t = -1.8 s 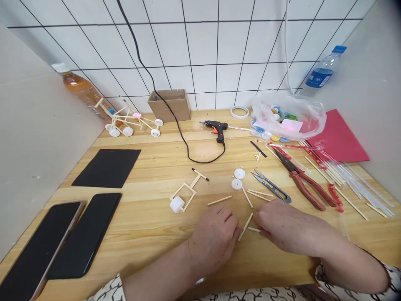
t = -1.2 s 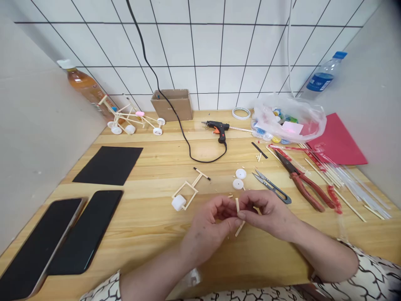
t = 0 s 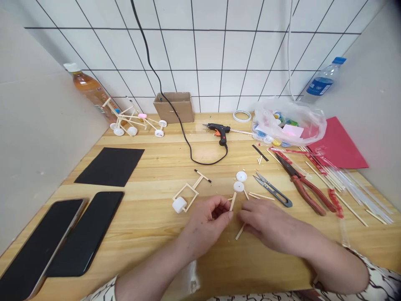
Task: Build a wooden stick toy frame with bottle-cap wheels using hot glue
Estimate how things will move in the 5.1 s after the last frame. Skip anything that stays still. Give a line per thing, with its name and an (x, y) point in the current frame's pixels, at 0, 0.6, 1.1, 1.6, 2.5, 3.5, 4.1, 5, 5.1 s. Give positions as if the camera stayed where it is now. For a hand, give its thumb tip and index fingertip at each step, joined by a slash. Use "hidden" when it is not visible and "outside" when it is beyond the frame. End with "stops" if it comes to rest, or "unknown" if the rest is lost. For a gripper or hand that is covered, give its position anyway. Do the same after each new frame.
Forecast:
short wooden stick: (232, 202) (232, 203) (233, 204) (235, 213) (239, 204) (239, 206) (225, 201) stops
short wooden stick: (242, 229) (235, 208) (235, 203) (235, 213) (238, 206) (241, 205) (242, 226) stops
left hand: (234, 213)/(232, 216) (236, 210)/(234, 216) (236, 214)/(240, 218) (229, 217)/(238, 213) (242, 225)/(256, 221) (239, 220)/(237, 223) (230, 205)/(227, 207) (230, 208)/(230, 211) (229, 208)/(229, 211)
right hand: (249, 224)/(247, 231) (234, 205)/(238, 209) (232, 208)/(237, 213) (236, 214)/(231, 217) (241, 198)/(246, 202) (233, 211)/(240, 216) (240, 221)/(249, 225) (239, 189)/(233, 187) (240, 187)/(234, 185)

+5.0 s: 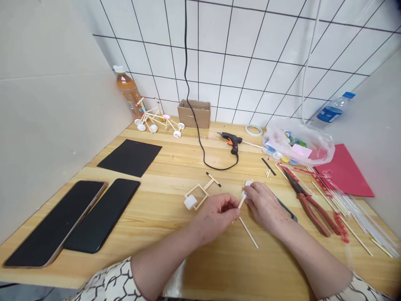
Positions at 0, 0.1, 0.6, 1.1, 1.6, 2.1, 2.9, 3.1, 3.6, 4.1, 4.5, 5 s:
short wooden stick: (241, 204) (241, 203) (242, 204) (241, 202) (248, 209) (249, 209) (249, 211) (259, 205) (258, 209) (252, 208) (248, 211) (247, 216)
white bottle cap: (244, 193) (244, 193) (252, 196) (249, 199) (236, 210) (237, 209) (241, 211) (240, 210) (239, 211) (236, 205) (238, 206) (241, 211)
left hand: (242, 212)/(241, 214) (242, 211)/(241, 214) (239, 208)/(239, 215) (240, 205)/(240, 210) (252, 214)/(248, 218) (251, 213)/(248, 218) (251, 224)/(252, 209) (247, 220)/(248, 207) (245, 221)/(246, 209) (248, 216)/(246, 201) (247, 215)/(245, 202) (252, 223)/(251, 206)
right hand: (248, 197)/(242, 194) (249, 195)/(244, 192) (258, 196)/(248, 189) (251, 203)/(245, 192) (243, 215)/(240, 204) (245, 216)/(241, 203) (257, 207)/(253, 209) (267, 207)/(263, 204) (266, 212)/(261, 208) (266, 214)/(255, 208) (259, 219)/(248, 216) (258, 223)/(250, 225)

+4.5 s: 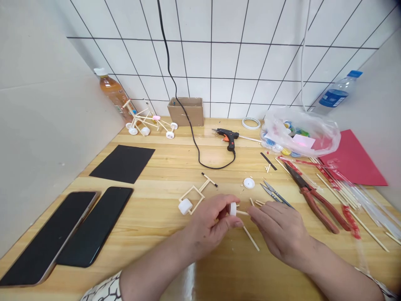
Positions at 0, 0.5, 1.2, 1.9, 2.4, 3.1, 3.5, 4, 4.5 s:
short wooden stick: (245, 213) (244, 220) (242, 212) (237, 224) (241, 216) (250, 220) (253, 225) (251, 231) (249, 226)
white bottle cap: (233, 209) (235, 215) (234, 209) (243, 224) (248, 218) (245, 219) (248, 226) (252, 231) (245, 226)
left hand: (242, 220)/(241, 204) (247, 228)/(246, 209) (245, 225)/(242, 201) (249, 241)/(251, 222) (245, 223)/(243, 211) (243, 225)/(260, 224) (249, 229)/(247, 242) (252, 235)/(254, 239) (251, 231)/(247, 235)
right hand: (257, 221)/(245, 219) (256, 227)/(247, 230) (253, 221)/(247, 221) (247, 228)/(249, 243) (252, 222)/(252, 233) (242, 227)/(239, 215) (248, 233)/(241, 221) (253, 240)/(245, 227) (245, 238)/(239, 227)

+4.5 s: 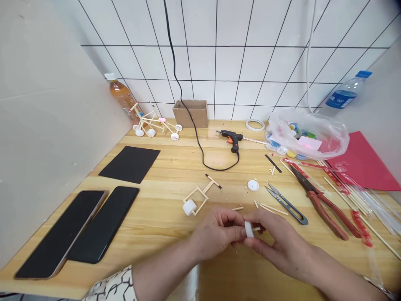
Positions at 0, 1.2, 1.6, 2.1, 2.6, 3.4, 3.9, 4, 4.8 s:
short wooden stick: (254, 229) (255, 224) (251, 216) hidden hidden hidden hidden hidden (246, 219)
white bottle cap: (249, 229) (249, 225) (248, 219) (247, 221) (248, 222) (248, 224) (248, 224) (248, 224) (252, 217)
left hand: (256, 234)/(252, 238) (256, 227)/(253, 230) (253, 220)/(253, 222) (254, 222)/(252, 223) (256, 224)/(256, 227) (256, 228)/(254, 229) (255, 227)/(253, 228) (255, 226)/(253, 227) (249, 222)/(245, 225)
right hand: (249, 241)/(243, 229) (249, 234)/(249, 216) (250, 228)/(249, 218) (251, 231)/(246, 223) (247, 230)/(246, 215) (250, 232)/(246, 217) (250, 233)/(246, 217) (251, 233)/(247, 217) (253, 223)/(252, 214)

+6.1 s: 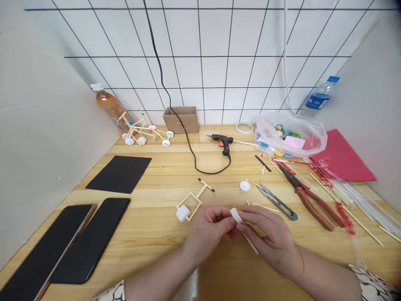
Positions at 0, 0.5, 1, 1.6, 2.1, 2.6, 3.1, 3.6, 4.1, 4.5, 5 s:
short wooden stick: hidden hidden hidden hidden hidden (236, 219) (232, 213) (233, 212) (233, 208) (242, 208) (265, 181)
white bottle cap: (236, 216) (236, 217) (236, 217) (238, 217) (238, 220) (240, 215) (245, 208) (244, 209) (245, 207) hidden hidden
left hand: (242, 217)/(243, 224) (240, 218)/(240, 231) (241, 218)/(239, 230) (244, 218)/(245, 225) (243, 220)/(241, 229) (237, 218)/(237, 224) (236, 217)/(235, 216) (230, 213)/(232, 216) (227, 210)/(230, 213) (238, 209)/(240, 204) (248, 194)/(249, 187)
right hand: (243, 223)/(238, 218) (243, 227)/(236, 221) (244, 227)/(236, 220) (240, 227)/(231, 209) (241, 227)/(230, 215) (241, 222)/(234, 210) (246, 215)/(240, 202) (245, 215)/(237, 202) (247, 213)/(243, 192) (252, 207)/(247, 209) (271, 186)/(267, 187)

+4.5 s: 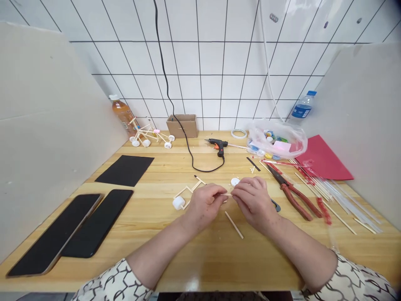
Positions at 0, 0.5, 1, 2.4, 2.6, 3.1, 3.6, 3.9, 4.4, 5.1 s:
short wooden stick: (228, 195) (248, 173) (232, 192) (229, 198) (228, 199) (227, 201) (229, 208) hidden hidden hidden
white bottle cap: (235, 181) (236, 182) (224, 192) (222, 198) (222, 198) (221, 200) (224, 207) (225, 208) stops
left hand: (225, 196)/(227, 192) (237, 187)/(238, 181) (226, 198)/(227, 192) (223, 200)/(230, 191) (223, 201)/(230, 192) (225, 203)/(228, 195) (229, 216)/(231, 205) (232, 217)/(232, 205) (233, 217)/(232, 211) (229, 219)/(224, 219)
right hand: (237, 194)/(232, 196) (253, 177)/(250, 178) (238, 193)/(234, 195) (236, 201)/(232, 206) (236, 202)/(232, 205) (237, 205)/(229, 208) (232, 205)/(228, 214) (233, 209)/(230, 217) (233, 212)/(229, 218) (232, 215)/(224, 216)

